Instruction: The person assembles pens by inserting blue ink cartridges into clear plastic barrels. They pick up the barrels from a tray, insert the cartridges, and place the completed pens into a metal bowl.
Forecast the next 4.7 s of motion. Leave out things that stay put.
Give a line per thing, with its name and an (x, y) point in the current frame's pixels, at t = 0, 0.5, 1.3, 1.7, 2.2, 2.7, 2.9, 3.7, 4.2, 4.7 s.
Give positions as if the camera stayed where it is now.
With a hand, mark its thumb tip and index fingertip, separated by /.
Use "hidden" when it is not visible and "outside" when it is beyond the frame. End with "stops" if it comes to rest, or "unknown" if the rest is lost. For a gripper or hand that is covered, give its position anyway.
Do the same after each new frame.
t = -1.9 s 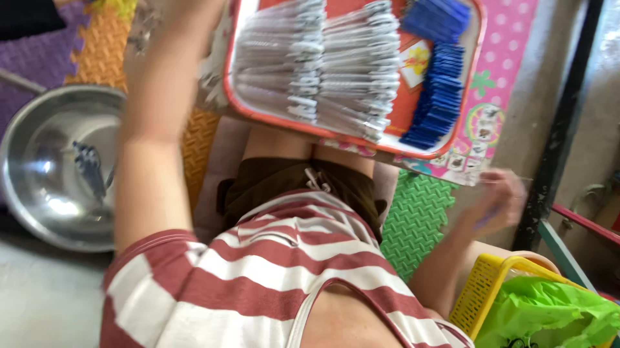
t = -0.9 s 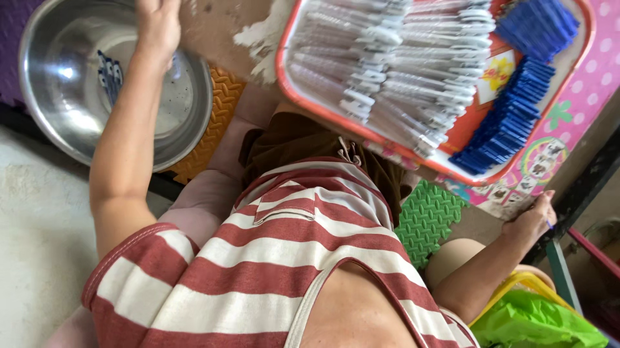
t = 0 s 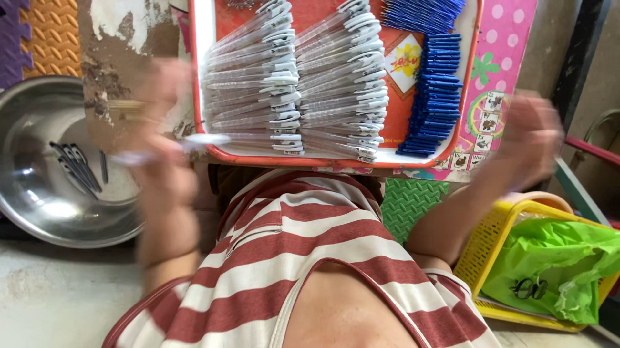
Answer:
orange tray of pen parts: (334, 58) (334, 58) (334, 58) (340, 46) (363, 62) (369, 64) (356, 59) (391, 74) (416, 83) (333, 51)
blue ink cartridge: (454, 171) (334, 169) (439, 153) (477, 147) (483, 148) (494, 144) (473, 147) (509, 169) (525, 187) (460, 149)
clear pen barrel with white clip: (170, 148) (254, 143) hidden hidden hidden hidden hidden hidden hidden hidden
clear pen with white clip: hidden hidden hidden hidden hidden (195, 16) (190, 35) (240, 31) (320, 58) (158, 30)
left hand: (179, 145)/(193, 80) (225, 142)/(239, 72) (200, 81)/(182, 49) (174, 76)/(173, 49) (183, 63)/(170, 26) (198, 50)/(190, 26) (193, 58)/(189, 28) (256, 76)/(253, 62) (313, 89)/(316, 73) (181, 51)/(174, 33)
right hand: (541, 131)/(507, 110) (292, 139)/(285, 126) (352, 99)/(330, 81) (492, 111)/(481, 99) (486, 116)/(492, 106) (491, 122)/(492, 109) (478, 114)/(480, 101) (512, 135)/(518, 125) (532, 156)/(535, 148) (465, 114)/(470, 105)

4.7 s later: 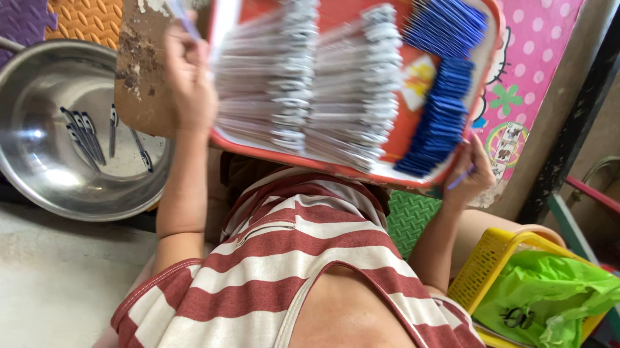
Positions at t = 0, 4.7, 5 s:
orange tray of pen parts: (354, 68) (340, 64) (303, 66)
blue ink cartridge: (460, 178) (468, 137) (444, 129)
clear pen with white clip: (184, 19) (190, 11) outside
left hand: (203, 44)/(199, 25) outside (129, 0)/outside
right hand: (470, 144)/(475, 137) (468, 104)/(469, 90) (440, 101)/(441, 85)

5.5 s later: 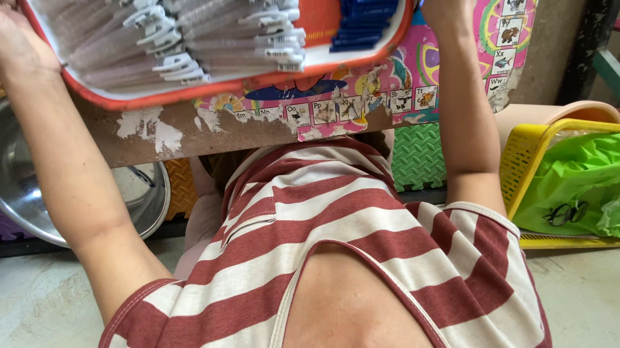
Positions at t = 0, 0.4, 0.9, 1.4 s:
orange tray of pen parts: (228, 19) (237, 23) (252, 45) (239, 20)
blue ink cartridge: (420, 5) (430, 12) (446, 58) (448, 63)
clear pen with white clip: (10, 33) (23, 33) (40, 34) outside
right hand: outside/(433, 19) outside/(435, 21) (429, 18)/(426, 4) (435, 23)/outside

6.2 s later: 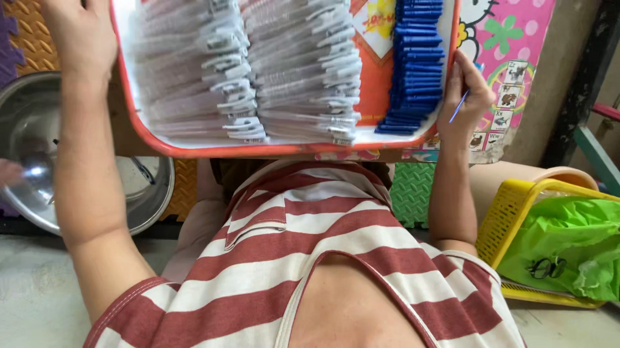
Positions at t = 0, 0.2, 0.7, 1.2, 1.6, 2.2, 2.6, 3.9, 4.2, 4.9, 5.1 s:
orange tray of pen parts: (286, 43) (291, 49) (290, 50) (287, 72) stops
blue ink cartridge: (458, 107) (439, 121) (441, 109) (532, 157) (406, 160) (393, 183) (397, 181) (380, 199) (387, 159) (457, 126) (485, 116)
clear pen with white clip: hidden (102, 9) (124, 33) (154, 66) (308, 136) (333, 154) (338, 167) (330, 150) (347, 174) (350, 176) (356, 176)
blue pen plunger: hidden hidden hidden hidden (310, 103) (340, 123) (345, 138) (333, 122) (374, 157) (432, 127) (463, 114)
blue ink cartridge: hidden hidden hidden hidden hidden hidden hidden hidden hidden (387, 158) (401, 151)
left hand: outside/(102, 4) outside/(112, 11) outside/(104, 4) (155, 70)/(170, 70) (302, 158)/(321, 126) (322, 183)/(338, 140) (332, 196)/(342, 153) (319, 170)/(331, 141) (343, 179)/(355, 162) (341, 182)/(370, 167) (350, 186)/(372, 168)
right hand: (457, 67)/(459, 52) (444, 83)/(447, 67) (442, 73)/(446, 54) (558, 141)/(524, 106) (355, 167)/(357, 159) (335, 175)/(352, 174) (341, 180)/(360, 178) (333, 182)/(344, 176) (382, 174)/(354, 151) (462, 118)/(427, 117) (499, 102)/(465, 101)

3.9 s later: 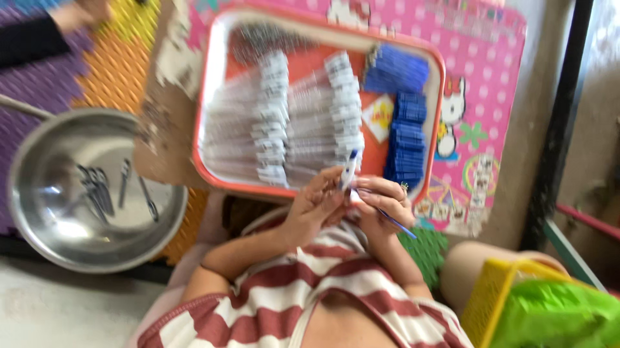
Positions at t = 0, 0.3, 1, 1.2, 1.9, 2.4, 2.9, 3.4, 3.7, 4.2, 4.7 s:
blue ink cartridge: (389, 218) (397, 184) (452, 157) (471, 157) (453, 169) (459, 182) (450, 180) (400, 198) (391, 196) (399, 195) (399, 193)
clear pen with white clip: (349, 176) (362, 197) (363, 200) (367, 203) (365, 204) (345, 193) (351, 194) (337, 175) (323, 152) (303, 138) (334, 183)
blue pen plunger: (354, 155) (385, 184) (434, 157) (456, 154) (434, 163) (431, 149) hidden hidden hidden hidden hidden
blue ink cartridge: hidden hidden (399, 179) (408, 179) (401, 184) (375, 169) (381, 173) (359, 190) (352, 181) (361, 181) (314, 203)
left hand: (337, 193)/(350, 170) (357, 203)/(368, 189) (356, 203)/(379, 196) (362, 210)/(380, 199) (365, 211)/(384, 188) (347, 198)/(363, 176) (354, 199)/(369, 179) (326, 151)/(374, 184) (344, 175)/(357, 164) (309, 136)/(319, 135) (346, 198)/(348, 169)
right hand: (351, 200)/(359, 198) (394, 192)/(369, 179) (457, 150)/(430, 151) (481, 146)/(456, 146) (450, 154)/(430, 152) (440, 157)/(443, 151) (437, 165)/(433, 149) (370, 202)/(370, 196) (365, 194)/(362, 191) (371, 190)/(369, 184) (372, 188)/(370, 184)

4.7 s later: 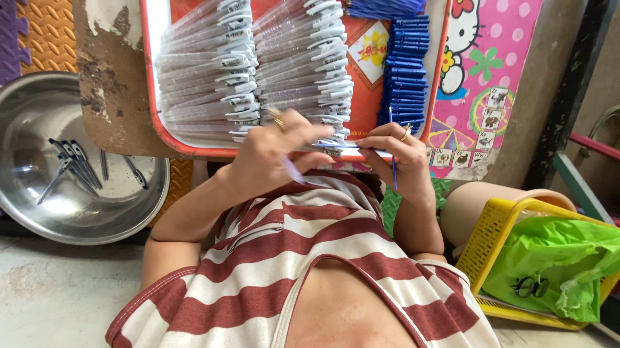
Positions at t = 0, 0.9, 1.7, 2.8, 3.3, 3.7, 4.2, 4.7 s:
blue ink cartridge: (392, 150) (426, 7) (397, 71) (330, 144) (424, 132) (412, 133) (392, 101) (596, 245)
clear pen with white clip: (315, 147) hidden (315, 37) hidden hidden hidden hidden hidden
assembled pen with white clip: (136, 171) hidden hidden hidden (52, 144) (169, 164) (330, 123) hidden
left hand: (330, 163)/(329, 129) outside outside (134, 176)/(110, 170) (89, 132)/(69, 136) (172, 118)/(186, 112) (319, 136)/(331, 133) (346, 177)/(373, 169)
right hand: (362, 147)/(359, 142) outside (356, 62)/(360, 52) (294, 121)/(285, 111) (450, 122)/(401, 124) (388, 128)/(386, 124) (377, 104)/(373, 95) (564, 215)/(548, 220)

